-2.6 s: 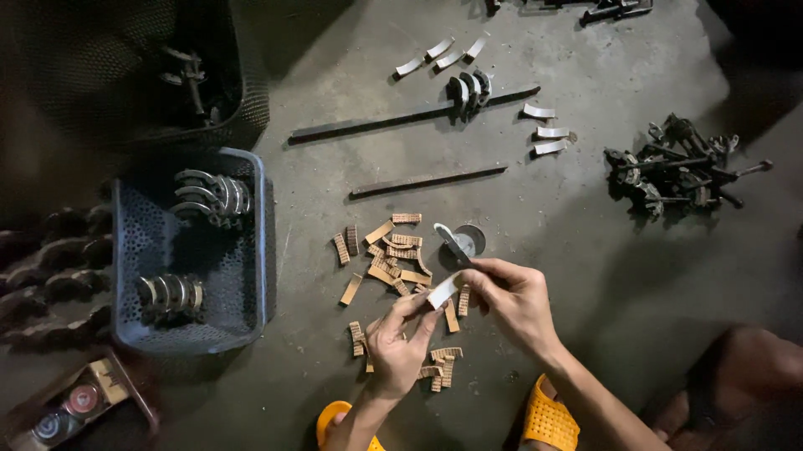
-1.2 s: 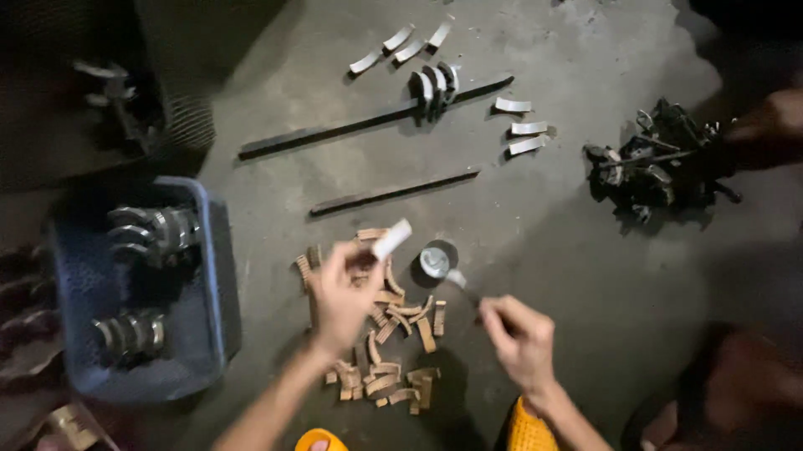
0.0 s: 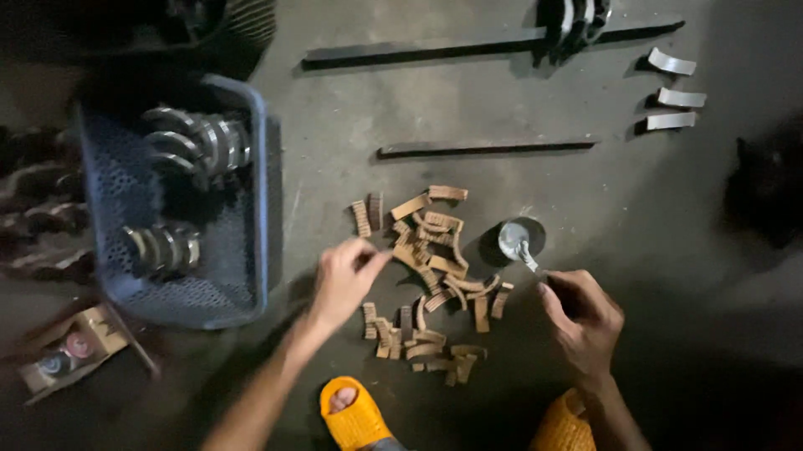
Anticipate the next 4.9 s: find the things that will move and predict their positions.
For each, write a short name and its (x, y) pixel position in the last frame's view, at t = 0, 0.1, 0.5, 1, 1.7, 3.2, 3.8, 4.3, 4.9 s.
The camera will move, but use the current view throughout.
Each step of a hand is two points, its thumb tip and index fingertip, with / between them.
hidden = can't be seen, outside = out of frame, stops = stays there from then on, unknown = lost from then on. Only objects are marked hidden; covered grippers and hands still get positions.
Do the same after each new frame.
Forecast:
metal glue spatula: (532, 264) (519, 271) (496, 291) (506, 293) (468, 319) (499, 285) (472, 308) (546, 262) hidden
curved tan brake lining: (384, 332) (384, 332) (393, 311) (407, 304) (444, 330) (445, 304) (451, 304) (448, 295) (663, 135)
left hand: (385, 255)/(379, 259) (377, 291)/(373, 287) (392, 327)/(397, 314) (410, 316)/(390, 299) (447, 338)/(422, 331) (442, 328)/(425, 312) (449, 325)/(425, 322) (434, 312)/(421, 288) (627, 146)/(634, 126)
right hand: (541, 291)/(548, 278) (528, 293)/(534, 282) (509, 316)/(512, 304) (522, 327)/(507, 326) (493, 348)/(488, 335) (514, 318)/(500, 317) (502, 333)/(498, 325) (549, 297)/(539, 295) (515, 353)/(512, 346)

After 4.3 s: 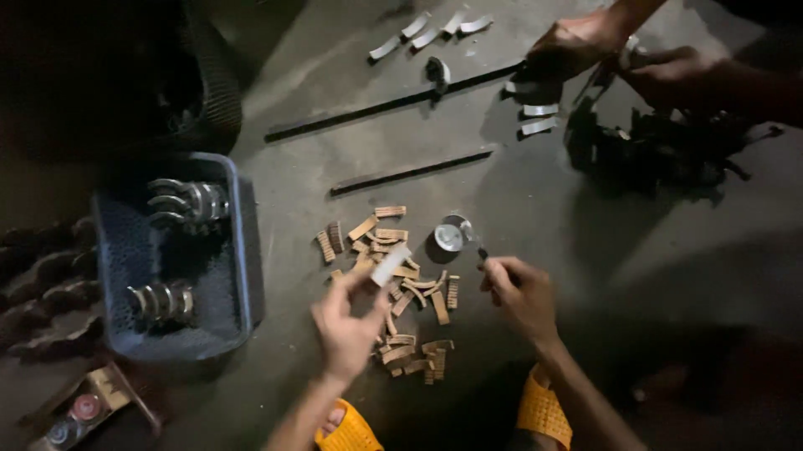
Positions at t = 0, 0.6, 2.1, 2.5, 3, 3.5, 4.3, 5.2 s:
metal glue spatula: (477, 243) hidden (478, 243) (481, 240) (493, 237) (482, 245) (469, 252) (483, 250)
curved tan brake lining: (390, 264) (542, 139) stops
curved metal brake shoe: (137, 302) (137, 302) (137, 302) (137, 302) (137, 302) (142, 305) (269, 369) (400, 315)
left hand: (389, 291)/(373, 272) (524, 152)/(525, 137) (440, 275)/(412, 231) (272, 402)/(253, 384) (144, 356)/(133, 346) (171, 330)/(161, 317) (268, 383)/(272, 367) (405, 354)/(403, 341)
right hand: (487, 270)/(480, 272) (484, 339)/(481, 334) (498, 261)/(499, 245) (500, 244)/(495, 240) (530, 243)/(520, 230) (509, 257)/(505, 251) (487, 254)/(497, 263) (498, 251)/(507, 264)

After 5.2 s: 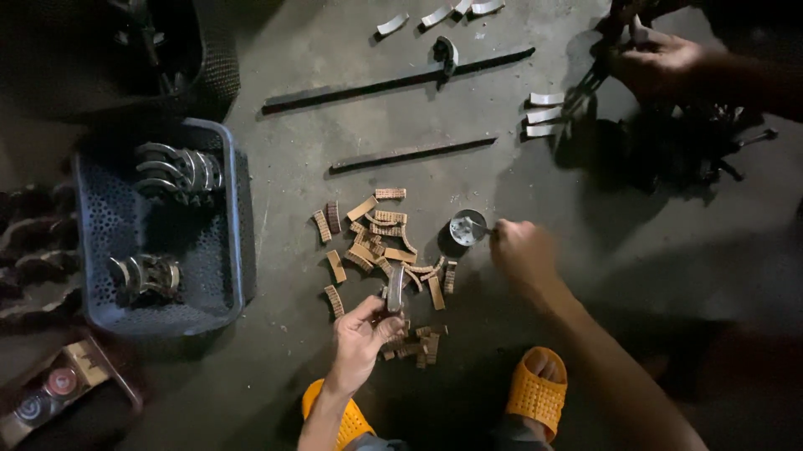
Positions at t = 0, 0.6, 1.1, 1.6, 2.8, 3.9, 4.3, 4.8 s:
metal glue spatula: (481, 228) (498, 239) (506, 257) (482, 285) (463, 300) (468, 306) (463, 302) (474, 286)
curved metal brake shoe: (395, 287) (392, 277) (426, 250) (442, 256) (431, 272) (426, 272) (430, 275) (447, 294)
left hand: (399, 324)/(397, 312) (398, 309)/(398, 296) (440, 291)/(433, 274) (456, 302)/(445, 285) (446, 326)/(429, 313) (440, 322)/(428, 312) (442, 326)/(429, 308) (442, 341)/(439, 319)
right hand: (495, 229)/(503, 243) (519, 258)/(523, 248) (531, 277)/(533, 262) (510, 309)/(505, 283) (494, 319)/(491, 305) (498, 320)/(499, 312) (491, 316)/(487, 306) (500, 301)/(501, 307)

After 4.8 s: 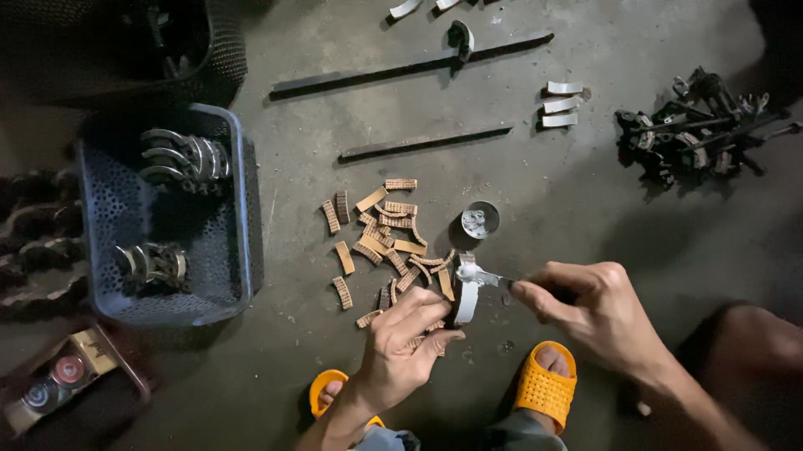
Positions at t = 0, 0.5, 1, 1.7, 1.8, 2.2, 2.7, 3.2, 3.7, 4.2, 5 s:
metal glue spatula: (492, 279) (518, 242) (520, 132) (525, 30) (509, 37) (527, 39) (465, 213) (451, 224) (434, 237) (420, 303) (439, 307)
curved metal brake shoe: (467, 289) (472, 294) (394, 125) (486, 29) (492, 23) (502, 21) stops
curved metal brake shoe: (127, 261) (127, 261) (127, 261) (127, 261) (127, 261) (127, 261) (127, 261) (108, 259) (254, 303) (401, 266) (403, 277)
glue-coated metal brake shoe: (463, 40) (463, 40) (463, 40) (512, 20) (508, 22) (519, 17) stops
left hand: (458, 335)/(456, 314) (459, 335)/(456, 315) (394, 168)/(387, 155) (488, 69)/(478, 56) (494, 62)/(485, 53) (485, 71)/(483, 63) (235, 264)/(227, 263) (123, 278)/(122, 273) (248, 314)/(253, 295) (415, 333)/(407, 307) (418, 337)/(409, 305)
right hand: (518, 296)/(519, 302) (554, 263)/(545, 271) (493, 161)/(497, 164) (506, 56)/(511, 58) (504, 58)/(507, 58) (520, 60)/(517, 58) (480, 231)/(482, 208) (466, 254)/(470, 234) (455, 264)/(448, 249) (450, 316)/(452, 329) (468, 318)/(469, 318)

